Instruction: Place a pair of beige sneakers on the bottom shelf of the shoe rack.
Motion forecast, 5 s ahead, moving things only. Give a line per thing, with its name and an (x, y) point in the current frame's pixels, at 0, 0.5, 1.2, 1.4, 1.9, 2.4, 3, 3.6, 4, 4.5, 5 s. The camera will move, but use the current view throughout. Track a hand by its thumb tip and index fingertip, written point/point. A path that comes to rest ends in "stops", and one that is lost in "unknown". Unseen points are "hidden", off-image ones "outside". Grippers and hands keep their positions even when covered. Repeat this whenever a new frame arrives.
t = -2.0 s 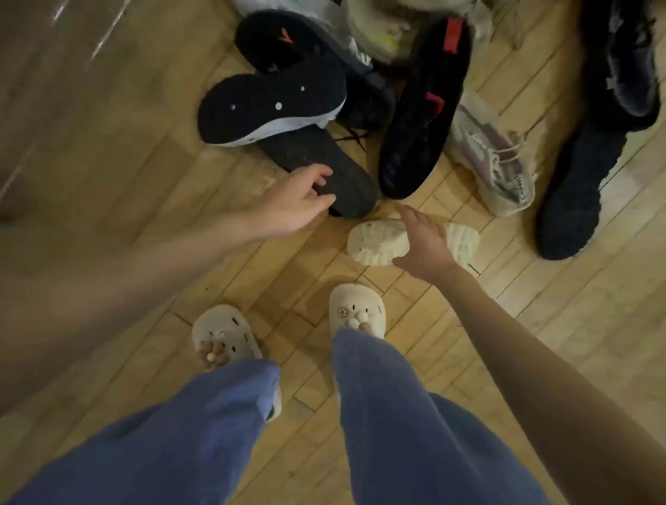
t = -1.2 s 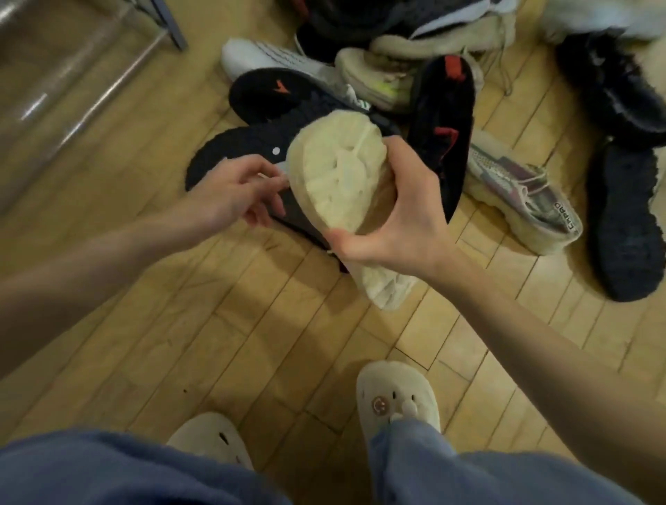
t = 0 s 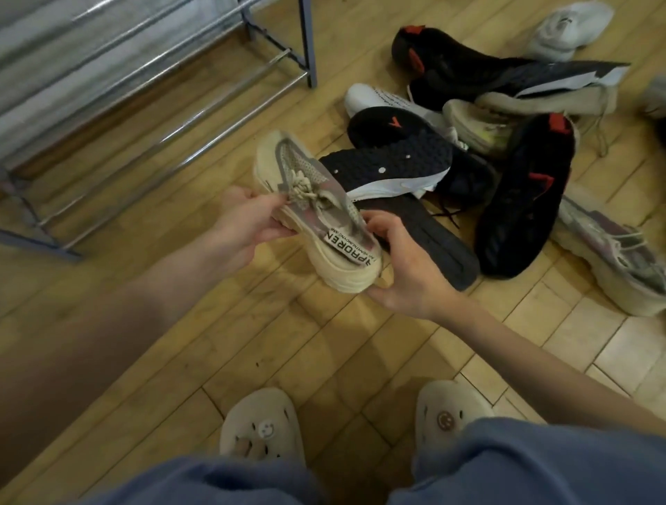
beige mesh sneaker with grey and pink panels: (317, 213) (419, 227) (438, 223) (409, 216) (225, 262) (204, 281) (198, 281) (99, 241) (65, 194) (66, 189) (55, 186)
beige mesh sneaker with grey and pink panels: (612, 250) (612, 250) (582, 272) (579, 238) (330, 215) (287, 244) (288, 233) (185, 165) (172, 176) (107, 143) (111, 137)
left hand: (295, 197)/(288, 200) (412, 192)/(386, 183) (433, 189)/(412, 178) (403, 183)/(380, 177) (205, 235)/(183, 245) (179, 280)/(167, 277) (222, 312)/(211, 307) (90, 265)/(101, 261) (66, 209)/(71, 208) (68, 192)/(48, 208) (80, 213)/(48, 207)
right hand: (349, 279)/(362, 225) (558, 254)/(599, 212) (565, 242)/(613, 268) (553, 224)/(637, 246) (298, 220)/(349, 199) (277, 272)/(302, 210) (284, 283)/(316, 216) (191, 224)/(194, 169) (180, 228)/(184, 175) (107, 179)/(125, 154) (111, 174)/(120, 141)

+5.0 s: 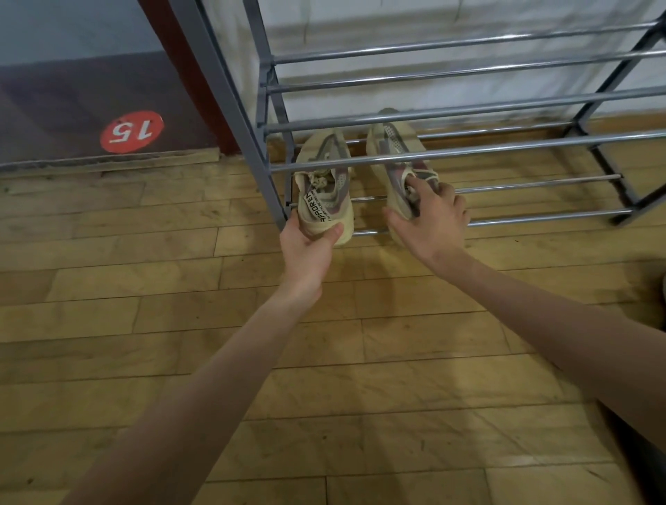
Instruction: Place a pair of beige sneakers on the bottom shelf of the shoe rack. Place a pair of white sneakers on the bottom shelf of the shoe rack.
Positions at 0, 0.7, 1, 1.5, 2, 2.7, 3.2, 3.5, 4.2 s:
beige mesh sneaker with grey and pink panels: (402, 174) (379, 179) (378, 192) stops
white sneaker with green heel stripe: outside outside outside outside outside outside (632, 316) (604, 310) (581, 292)
left hand: (341, 228)/(317, 204) (336, 225)/(316, 222) (324, 261)/(312, 249) (509, 314)/(514, 304) (647, 383)/(664, 379) outside (601, 351)/(594, 336) (570, 335)/(565, 318) (556, 319)/(560, 307)
right hand: (386, 209)/(410, 183) (359, 203)/(385, 188) (407, 258)/(414, 228) (665, 440)/outside outside outside outside outside outside

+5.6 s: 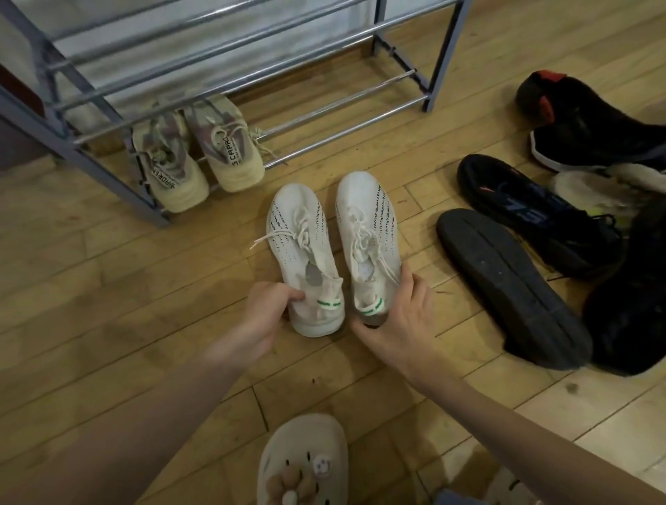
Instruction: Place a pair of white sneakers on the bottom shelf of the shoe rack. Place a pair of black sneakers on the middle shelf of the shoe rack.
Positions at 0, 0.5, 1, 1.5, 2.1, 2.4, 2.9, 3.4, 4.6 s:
white sneaker with green heel stripe: (305, 259) (320, 176) (318, 100) (321, 105) stops
white sneaker with green heel stripe: (368, 247) (398, 163) (389, 68) (390, 82) stops
black sneaker with blue lettering: (513, 289) (513, 289) (513, 289) (513, 289) (513, 289) (503, 277) (537, 276) (536, 260) (450, 184)
black sneaker with blue lettering: (539, 216) (539, 216) (539, 216) (539, 216) (539, 216) (539, 216) (539, 216) (539, 216) (538, 200)
left hand: (304, 296)/(305, 289) (302, 215)/(306, 204) (294, 109)/(300, 119) (289, 114)/(283, 127) (424, 181)/(421, 174) (457, 211)/(453, 213) (442, 204)/(432, 204) (480, 230)/(460, 259) (447, 217)/(426, 229)
right hand: (347, 310)/(404, 261) (388, 218)/(427, 190) (384, 101)/(409, 79) (396, 135)/(432, 102) (532, 192)/(546, 167) (494, 286)/(524, 237) (546, 266)/(536, 244) (580, 267)/(532, 266) (527, 231)/(584, 228)

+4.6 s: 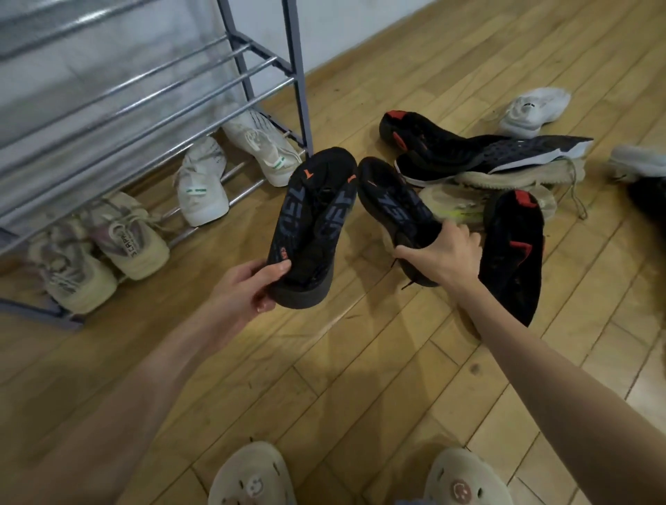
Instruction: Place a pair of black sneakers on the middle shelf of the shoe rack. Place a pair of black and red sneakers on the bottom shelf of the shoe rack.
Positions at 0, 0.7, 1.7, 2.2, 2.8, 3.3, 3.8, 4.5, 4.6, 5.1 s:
black sneaker with blue lettering: (312, 227) (145, 120) (150, 101) stops
black sneaker with blue lettering: (401, 217) (279, 88) (243, 78) stops
black and red sneaker: (511, 258) (511, 258) (511, 258) (511, 258) (506, 263) (429, 280) (367, 253) (316, 223) (316, 221) (290, 230)
black and red sneaker: (432, 141) (432, 141) (432, 141) (432, 141) (432, 141) (432, 141) (432, 141) (428, 139) (429, 139) (422, 153)
left hand: (297, 262)/(298, 272) (120, 132)/(136, 159) (159, 142)/(160, 137) (321, 219)/(324, 213) (389, 232)/(391, 227) (379, 255)/(359, 248) (333, 242)/(311, 247) (278, 222)/(264, 235) (278, 221)/(266, 233) (250, 235)/(248, 241)
right hand: (394, 246)/(440, 230) (259, 106)/(307, 92) (282, 152)/(299, 116) (410, 244)/(433, 209) (474, 262)/(545, 242) (414, 316)/(422, 242) (383, 283)/(376, 216) (427, 158)/(452, 173) (422, 157)/(434, 173) (424, 175)/(432, 176)

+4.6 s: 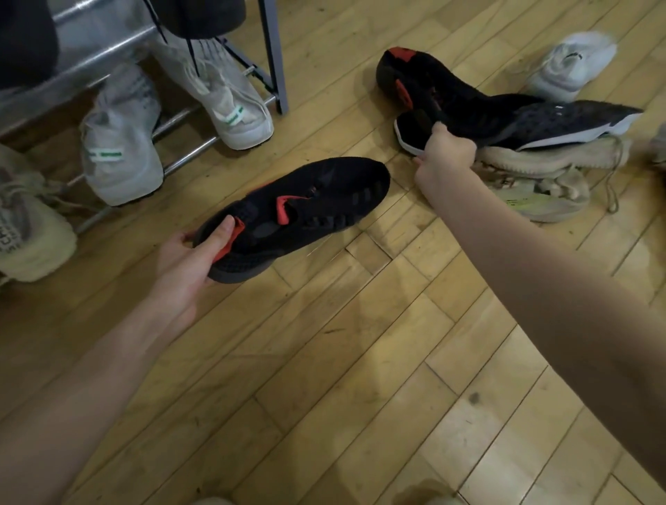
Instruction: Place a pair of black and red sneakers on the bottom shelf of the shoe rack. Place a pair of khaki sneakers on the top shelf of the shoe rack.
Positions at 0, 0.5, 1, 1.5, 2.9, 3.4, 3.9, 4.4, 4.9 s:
black and red sneaker: (291, 216) (253, 227) (150, 310) outside outside outside stops
black and red sneaker: (442, 96) (438, 118) (374, 225) (108, 148) outside outside stops
khaki sneaker with lime stripe: (526, 195) (526, 195) (526, 195) (526, 195) (526, 195) (526, 195) (526, 195) (520, 194) (537, 223)
left hand: (235, 215)/(223, 222) (193, 235)/(192, 242) (25, 376)/(50, 360) outside outside (150, 281)/(150, 285) (361, 235)/(371, 236) (404, 244)/(413, 241) (460, 231)/(460, 265)
right hand: (438, 124)/(448, 147) (442, 154)/(452, 156) (412, 250)/(404, 253) (109, 177)/(150, 144) outside (289, 269)/(287, 274) (499, 240)/(518, 222) (575, 189)/(588, 185) (503, 245)/(494, 261)

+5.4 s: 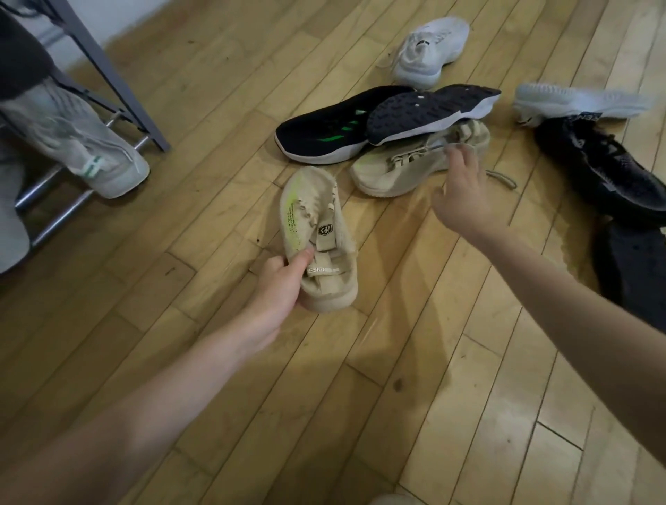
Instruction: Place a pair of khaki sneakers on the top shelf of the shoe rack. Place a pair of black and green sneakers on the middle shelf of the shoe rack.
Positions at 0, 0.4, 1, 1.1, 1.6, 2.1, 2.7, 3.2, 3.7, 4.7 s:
khaki sneaker with lime stripe: (319, 237) (311, 255) (254, 254) (260, 258) (223, 272) outside hidden hidden hidden hidden
khaki sneaker with lime stripe: (418, 160) (413, 166) (411, 163) (406, 172) (369, 213) (204, 114) outside outside outside outside
left hand: (313, 247)/(321, 258) (301, 264)/(306, 274) (246, 263)/(257, 273) (252, 266)/(263, 281) (208, 275)/(222, 293) outside unknown
right hand: (441, 192)/(446, 150) (458, 171)/(454, 157) (440, 177)/(436, 154) (428, 180)/(427, 164) (377, 268)/(406, 213) (227, 203)/(256, 101) unknown

